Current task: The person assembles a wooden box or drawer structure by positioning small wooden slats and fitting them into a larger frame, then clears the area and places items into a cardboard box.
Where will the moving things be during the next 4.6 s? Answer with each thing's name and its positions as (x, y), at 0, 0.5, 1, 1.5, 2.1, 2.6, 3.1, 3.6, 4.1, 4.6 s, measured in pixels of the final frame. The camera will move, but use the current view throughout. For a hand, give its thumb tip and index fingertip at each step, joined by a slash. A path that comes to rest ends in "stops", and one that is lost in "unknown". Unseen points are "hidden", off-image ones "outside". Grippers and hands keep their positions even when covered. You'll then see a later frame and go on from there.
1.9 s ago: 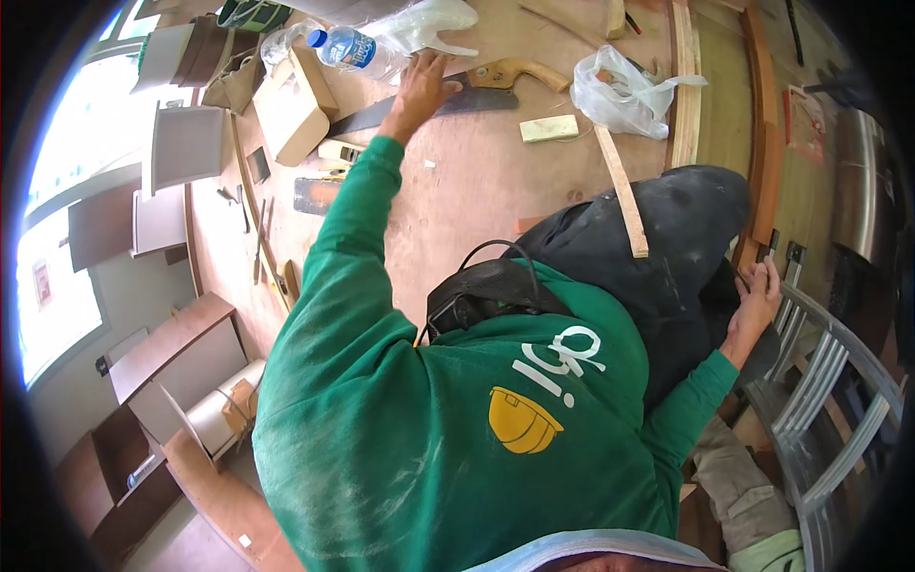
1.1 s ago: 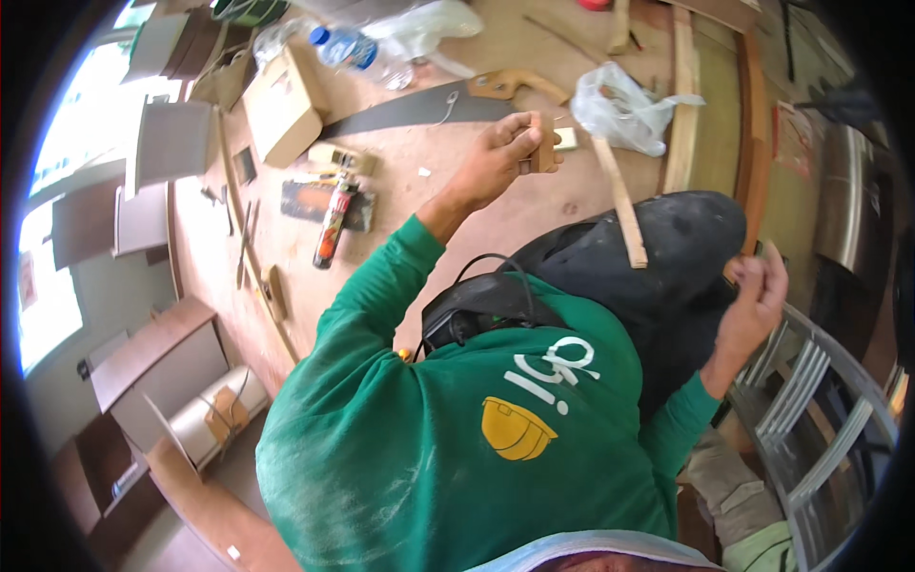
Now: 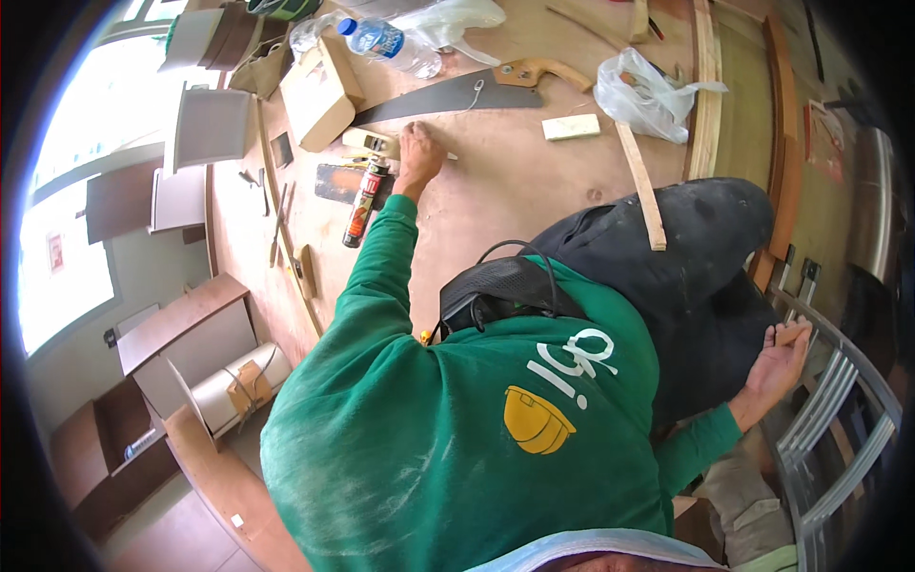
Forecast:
small brown wooden block: (791, 333) (789, 331) (787, 334) (787, 333) (788, 339) (779, 325) (753, 370) hidden hidden hidden
left hand: (444, 136)/(429, 120) (445, 156)/(438, 141) (434, 146)/(433, 125) (473, 166)/(469, 150) (431, 194)/(431, 182) (511, 168)/(510, 163) (748, 336)/(765, 358) (750, 249)/(752, 247) (597, 106)/(594, 99) (574, 152)/(567, 125)
right hand: (808, 340)/(802, 320) (807, 333)/(800, 312) (804, 337)/(799, 315) (801, 338)/(797, 316) (802, 344)/(798, 319) (796, 333)/(787, 309) (769, 384)/(761, 360) (655, 404)/(650, 398) (771, 382)/(767, 369) (713, 111)/(704, 114)

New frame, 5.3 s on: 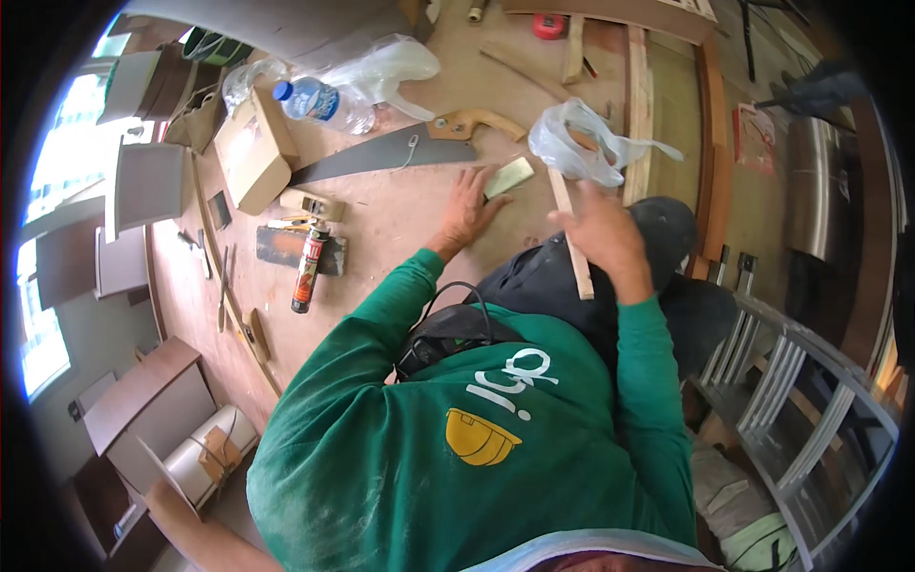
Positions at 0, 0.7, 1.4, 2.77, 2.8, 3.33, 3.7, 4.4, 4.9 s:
thin pale wooden slat: (572, 236) (734, 127) (586, 104) (700, 217) (703, 218) (656, 138) (646, 116) (642, 104) (689, 131)
white plastic bag of wood scraps: (579, 143) (577, 143) (575, 145) (557, 147) stops
left hand: (508, 199)/(496, 165) (561, 120)/(539, 101) (548, 102)/(561, 109) (664, 202)/(648, 160) (670, 196)/(651, 159) (639, 94)/(609, 96) (623, 65)/(595, 74) (609, 65)/(591, 67) (652, 100)/(601, 113)
right hand: (569, 207)/(588, 197) (696, 154)/(702, 132) (598, 127)/(603, 113) (706, 251)/(714, 261) (711, 244)/(714, 257) (686, 147)/(678, 161) (678, 112)/(673, 128) (678, 110)/(671, 123) (692, 145)/(700, 170)

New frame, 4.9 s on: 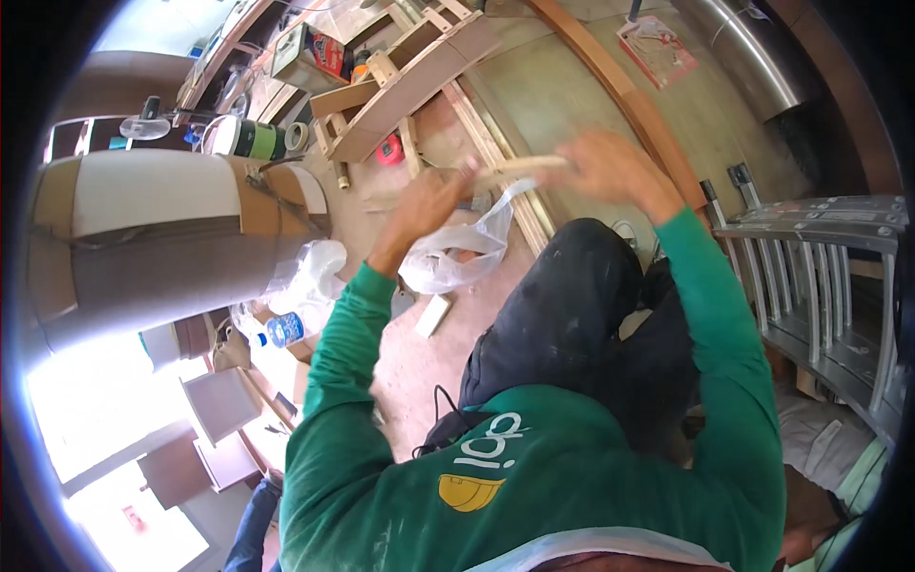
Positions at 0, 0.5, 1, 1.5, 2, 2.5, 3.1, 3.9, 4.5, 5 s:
thin pale wooden slat: (520, 166) (579, 204) (673, 246) (474, 212) (499, 275) (528, 277) (510, 300) (474, 276) (453, 261) (453, 261)
white plastic bag of wood scraps: (456, 253) (456, 253) (456, 253) (463, 249) (460, 247) (442, 252) (445, 262) (457, 261) (443, 281) (443, 284)
left hand: (479, 164)/(467, 199) (561, 212)/(576, 224) (442, 236)/(405, 214) (426, 243)/(411, 225) (427, 226)/(420, 221) (464, 273)/(443, 258) (458, 312)/(453, 303) (484, 333)/(478, 312) (438, 316)/(427, 296) (448, 321)/(440, 303)
right hand: (543, 168)/(584, 171) (594, 231)/(583, 234) (668, 271)/(669, 251) (499, 243)/(494, 209) (526, 271)/(522, 260) (546, 290)/(556, 273) (531, 310)/(534, 287) (481, 242)/(476, 250) (508, 316)/(516, 291) (509, 303)/(525, 299)

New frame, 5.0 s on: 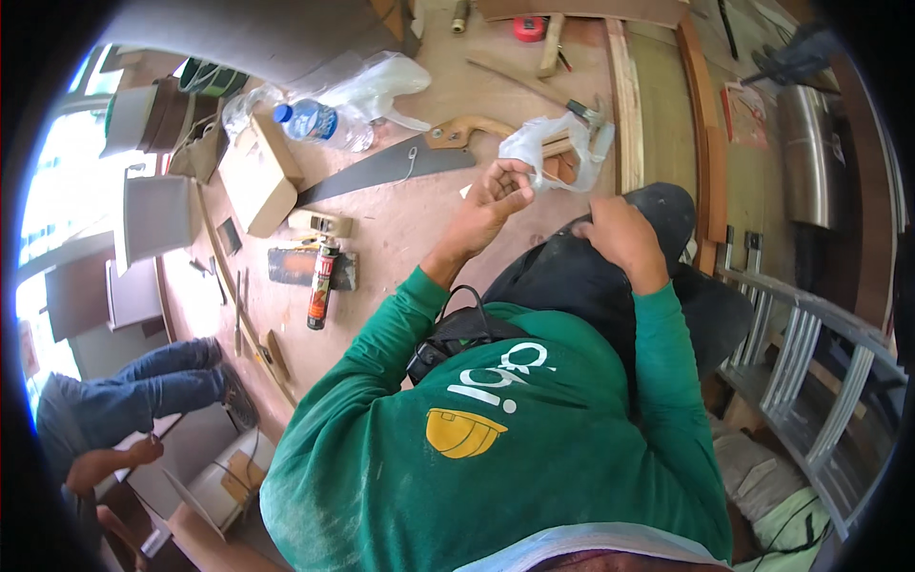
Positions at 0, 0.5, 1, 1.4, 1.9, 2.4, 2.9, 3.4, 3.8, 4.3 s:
small loop of white string: (412, 159) (412, 159) (412, 159) (412, 159) hidden hidden hidden (678, 131) (685, 139) hidden
left hand: (532, 194)/(529, 173) (527, 192)/(523, 171) (517, 179)/(511, 156) (494, 169)/(485, 147) (412, 152)/(405, 155) (457, 229)/(452, 229) (477, 253)/(469, 251) (673, 149)/(657, 138) (674, 153)/(668, 136) (546, 126)/(542, 124)
right hand: (588, 211)/(599, 216) (600, 200)/(608, 203) (552, 159)/(558, 160) (579, 166)/(580, 161) (616, 199)/(620, 183) (545, 178)/(548, 182) (552, 186)/(556, 187) (587, 136)/(585, 126) (659, 170)/(654, 159) (647, 175)/(646, 166)

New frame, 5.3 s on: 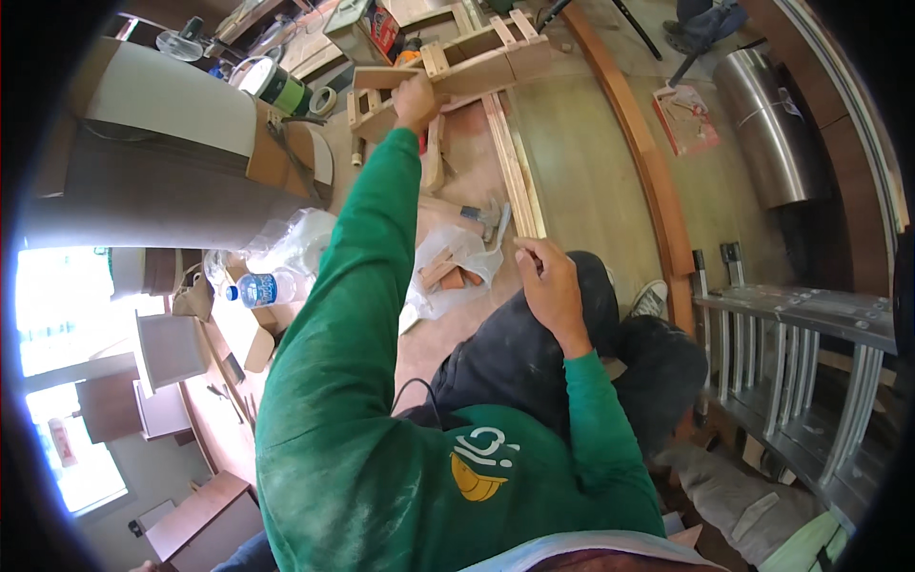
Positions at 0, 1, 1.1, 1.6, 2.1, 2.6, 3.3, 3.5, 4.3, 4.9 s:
curved wooden frame with cross slats: (450, 76) (645, 287) (635, 290) (671, 245) (540, 96) (443, 95) (450, 89) stops
left hand: (455, 95)/(425, 81) (647, 310)/(656, 292) (640, 307)/(650, 289) (421, 105)/(424, 92) (387, 154)/(385, 156) (361, 286)/(368, 284) (557, 308)/(555, 298) (573, 322)/(571, 319) (580, 317)/(578, 290) (587, 322)/(587, 299)
right hand: (525, 253)/(523, 242) (674, 347)/(696, 344) (672, 346)/(694, 343) (699, 323)/(718, 324) (574, 132)/(588, 122) (464, 89)/(464, 84) (575, 303)/(566, 295) (580, 326)/(573, 323) (664, 437)/(664, 434) (577, 435)/(574, 435)

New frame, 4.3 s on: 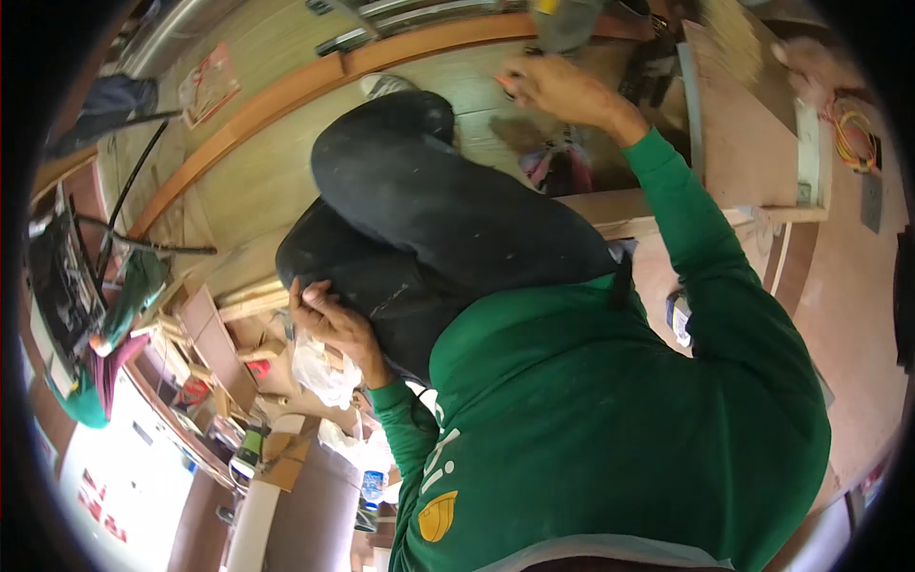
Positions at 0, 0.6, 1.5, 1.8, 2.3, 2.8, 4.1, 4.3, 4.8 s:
white plastic bag of wood scraps: (327, 372) (327, 372) (327, 372) (327, 372) (327, 372) (322, 367) (324, 345) (304, 385) (314, 400)
left hand: (309, 290)/(298, 279) (310, 285)/(300, 273) (293, 356)/(274, 363) (291, 294)/(276, 298) (291, 311)/(278, 309) (322, 367)/(297, 368) (330, 323)/(305, 345) (297, 368)/(292, 392) (345, 407)/(330, 413)
right hand: (513, 90)/(514, 88) (564, 163)/(567, 164) (332, 162)/(329, 142) (312, 206)/(300, 189) (311, 196)/(298, 179) (306, 196)/(292, 179) (318, 175)/(302, 152) (327, 144)/(311, 118) (327, 132)/(314, 106)

